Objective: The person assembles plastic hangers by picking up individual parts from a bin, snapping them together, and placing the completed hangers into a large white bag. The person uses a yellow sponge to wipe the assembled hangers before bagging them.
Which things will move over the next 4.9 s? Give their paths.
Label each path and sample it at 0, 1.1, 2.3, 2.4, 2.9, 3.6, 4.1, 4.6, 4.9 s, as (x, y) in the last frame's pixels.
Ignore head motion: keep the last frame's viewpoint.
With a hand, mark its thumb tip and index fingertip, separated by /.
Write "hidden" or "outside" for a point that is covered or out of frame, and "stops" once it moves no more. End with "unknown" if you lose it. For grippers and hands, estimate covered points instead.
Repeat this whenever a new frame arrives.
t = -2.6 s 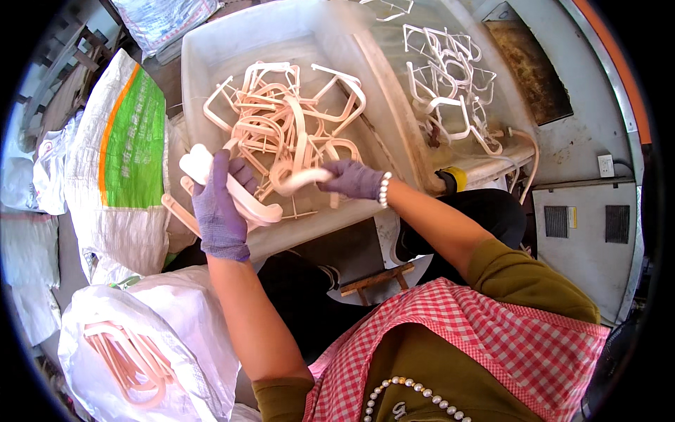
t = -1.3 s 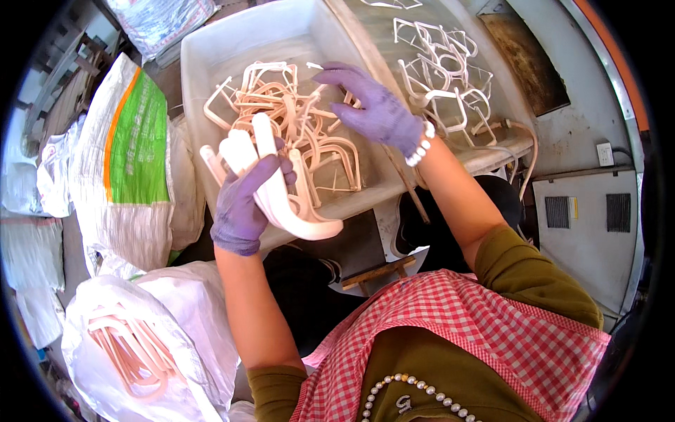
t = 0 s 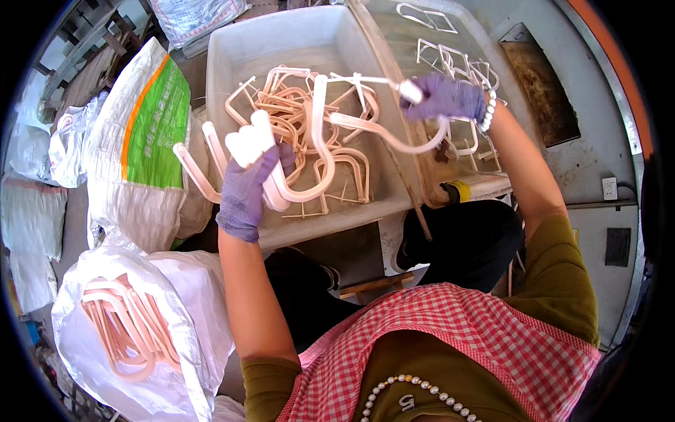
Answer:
bundle of pink plastic hangers: (251, 158) (259, 170) (293, 158) (295, 159) (306, 163) (201, 184) (210, 177) (229, 176) (244, 176)
pink U-shaped hanger piece: (311, 185) (304, 198) hidden hidden hidden hidden hidden hidden hidden
pink U-shaped hanger piece: (401, 142) (407, 117) hidden hidden hidden hidden hidden hidden hidden
pink U-shaped hanger piece: hidden hidden hidden hidden hidden hidden (285, 128) (330, 134) (309, 189)
thin plastic sprue: (359, 80) hidden hidden hidden (345, 46) hidden hidden hidden hidden
left hand: (276, 148)/(278, 140) (280, 144)/(280, 139) (337, 182)/(333, 160) (353, 196)/(346, 170) (368, 219)/(359, 185) (183, 156)/(189, 154) (202, 149)/(207, 152) (229, 140)/(234, 142) (223, 136)/(246, 128)
right hand: (405, 110)/(406, 102) (401, 59)/(398, 68) (323, 112)/(327, 84) (315, 123)/(310, 87) (337, 58)/(319, 76) (270, 115)/(279, 113) (291, 142)/(293, 140) (351, 137)/(345, 149) (351, 193)/(329, 178)

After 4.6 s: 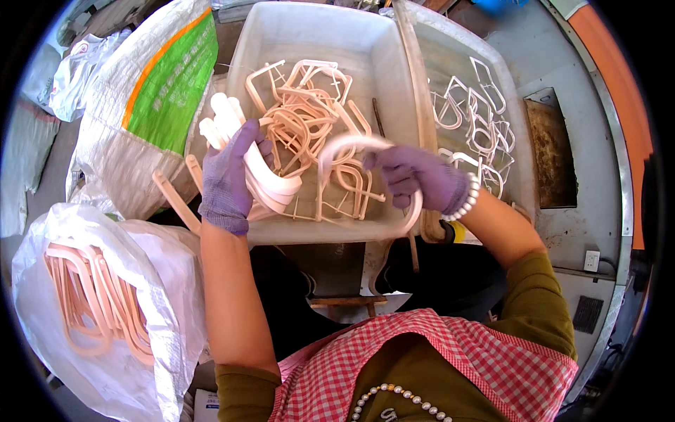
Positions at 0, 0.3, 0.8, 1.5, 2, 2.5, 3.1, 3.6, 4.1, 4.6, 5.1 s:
bundle of pink plastic hangers: (243, 160) (259, 166) (270, 165) (308, 157) (258, 150) (236, 154) (243, 156) (255, 163) (294, 165) (289, 159) (286, 170)
pink U-shaped hanger piece: (364, 148) (332, 201) (320, 217) hidden hidden hidden hidden hidden hidden hidden hidden
pink U-shaped hanger piece: hidden hidden hidden hidden hidden (358, 118) (368, 115) (390, 169) (382, 184) (393, 219) (393, 235)
thin plastic sprue: hidden (329, 49) (264, 73) (343, 64) hidden hidden hidden hidden hidden hidden hidden
thin plastic sprue: hidden hidden hidden hidden hidden hidden hidden hidden (303, 75) (306, 89) (304, 90)
left hand: (254, 122)/(257, 125) (251, 115)/(275, 113) (262, 147)/(276, 121) (367, 225)/(362, 190) (283, 140)/(278, 128) (240, 127)/(237, 122) (253, 124)/(256, 120) (263, 128)/(266, 123) (286, 138)/(290, 116) (261, 131)/(269, 104) (263, 156)/(269, 114)
right hand: (385, 158)/(375, 168) (375, 217)/(357, 195) (367, 213)/(348, 201) (332, 78)/(316, 89) outside (325, 180)/(327, 161) (372, 133)/(374, 143) (401, 127)/(403, 134) (418, 118)/(409, 118) (415, 131)/(385, 138) (399, 94)/(401, 86)

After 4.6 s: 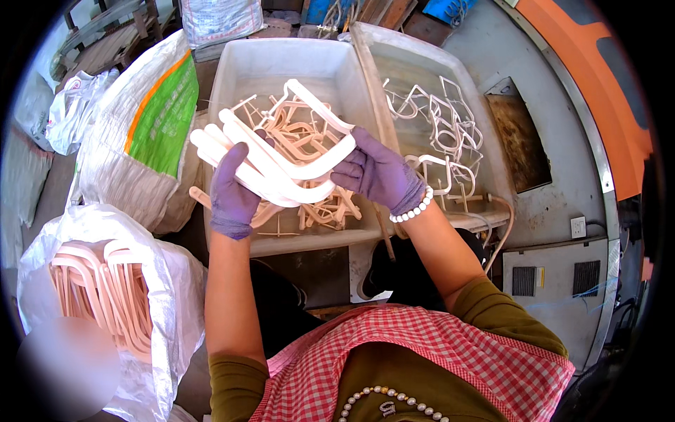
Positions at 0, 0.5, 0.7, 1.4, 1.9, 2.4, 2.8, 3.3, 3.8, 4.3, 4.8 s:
bundle of pink plastic hangers: (264, 169) (260, 174) (268, 175) (270, 174) (255, 167) (266, 180) (276, 184) (277, 189) (280, 172) (275, 167) (312, 155)
pink U-shaped hanger piece: (316, 164) (330, 188) (339, 199) hidden hidden hidden hidden hidden hidden hidden hidden
thin plastic sprue: (271, 111) (269, 111) (290, 98) (343, 68) (339, 45) (368, 36) (330, 70) (329, 76) (393, 72) hidden hidden
left hand: (239, 146)/(244, 127) (241, 162)/(244, 132) (260, 173)/(262, 140) (329, 207)/(320, 178) (337, 188)/(318, 160) (317, 189)/(298, 161) (246, 152)/(259, 146) (275, 165)/(275, 153) (339, 212)/(330, 185) (267, 156)/(261, 140) (241, 154)/(261, 129)
right hand: (361, 131)/(338, 141) (343, 104)/(345, 98) (304, 119)/(302, 105) (345, 75)/(342, 81) (335, 57)/(329, 62) (356, 50)/(348, 57) (327, 94)/(321, 100) (328, 96)/(322, 104) (393, 83)/(387, 89) outside (466, 175)/(463, 171)

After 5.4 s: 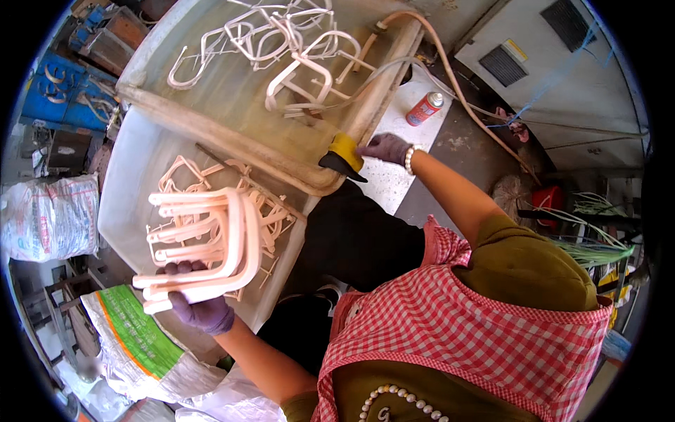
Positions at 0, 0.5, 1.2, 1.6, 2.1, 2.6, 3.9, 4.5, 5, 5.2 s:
bundle of pink plastic hangers: (206, 248) (203, 234) (186, 256) (182, 259) (185, 261) (181, 260) (180, 271) (182, 272) (177, 273) (175, 268)
yellow and black sponge: (344, 157) (259, 174) (220, 172) (206, 213) (211, 215) (216, 195) (222, 216) (218, 222) (229, 243) (239, 194)
left hand: (168, 296)/(166, 262) (177, 286)/(160, 257) (173, 316)/(151, 293) (163, 315)/(151, 293) (161, 305)/(154, 278) (158, 312)/(154, 289) (167, 300)/(156, 271) (170, 318)/(151, 290) (166, 313)/(152, 290) (162, 332)/(145, 313)
right hand: (360, 151)/(372, 148) (270, 180)/(273, 171) (219, 182)/(217, 172) (214, 229)/(207, 216) (224, 231)/(217, 226) (229, 205)/(219, 201) (232, 229)/(223, 225) (229, 235)/(220, 233) (237, 255)/(230, 249) (240, 193)/(236, 186)

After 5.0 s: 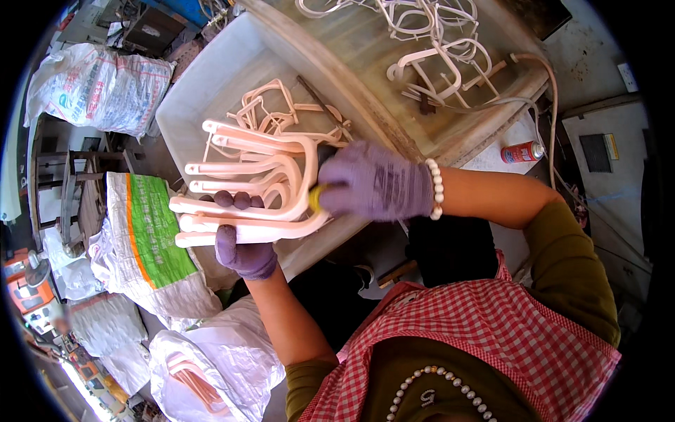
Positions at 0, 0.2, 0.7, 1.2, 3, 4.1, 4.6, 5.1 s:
bundle of pink plastic hangers: (255, 190) (257, 183) (266, 186) (265, 189) (261, 197) (279, 193) (259, 199) (254, 216)
yellow and black sponge: (321, 185) (354, 142) (328, 154) (323, 169) (305, 186) (391, 119) (460, 154) (460, 137)
left hand: (221, 228)/(213, 196) (205, 248)/(192, 218) (217, 236)/(209, 201) (224, 230)/(222, 193) (242, 210)/(243, 167) (209, 251)/(199, 212) (200, 217)/(203, 190) (198, 223)/(205, 203)
right hand: (340, 201)/(335, 192) (363, 142)/(361, 133) (346, 177)/(340, 164) (344, 190)/(332, 182) (335, 215)/(320, 207) (428, 109)/(421, 101) (476, 153)/(474, 154) (474, 134)/(471, 133)

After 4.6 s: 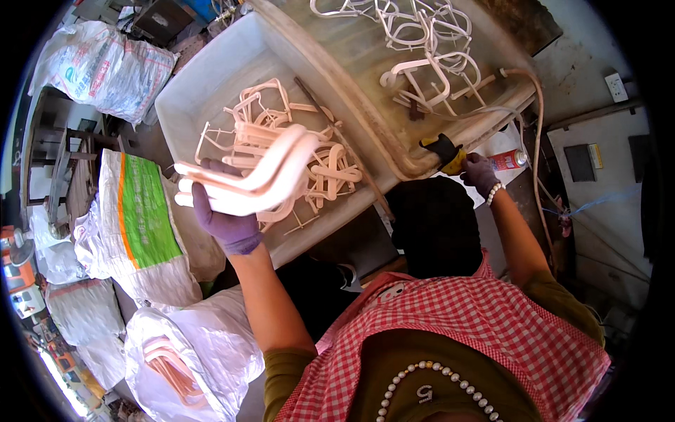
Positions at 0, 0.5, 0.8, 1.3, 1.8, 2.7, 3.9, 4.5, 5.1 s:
bundle of pink plastic hangers: (253, 177) (245, 197) (257, 193) (280, 224) (300, 260) (311, 259) (309, 288) (330, 311) (334, 309)
yellow and black sponge: (445, 154) (445, 135) (438, 150) (438, 150) (438, 150) hidden hidden hidden hidden
left hand: (194, 188)/(200, 164) (190, 199)/(198, 181) (215, 187)/(222, 171) (271, 207)/(276, 188) (316, 258)/(303, 239) (313, 258)/(305, 227) (218, 316)/(264, 299) (270, 371)/(307, 321) (357, 333)/(362, 301)
right hand: (461, 157)/(459, 159) (460, 137)/(457, 137) (467, 157)/(469, 150) (304, 249)/(294, 188) (320, 272)/(317, 254) (339, 278)/(327, 235) (390, 247)/(373, 253) (367, 285)/(341, 295) (367, 290)/(347, 269)

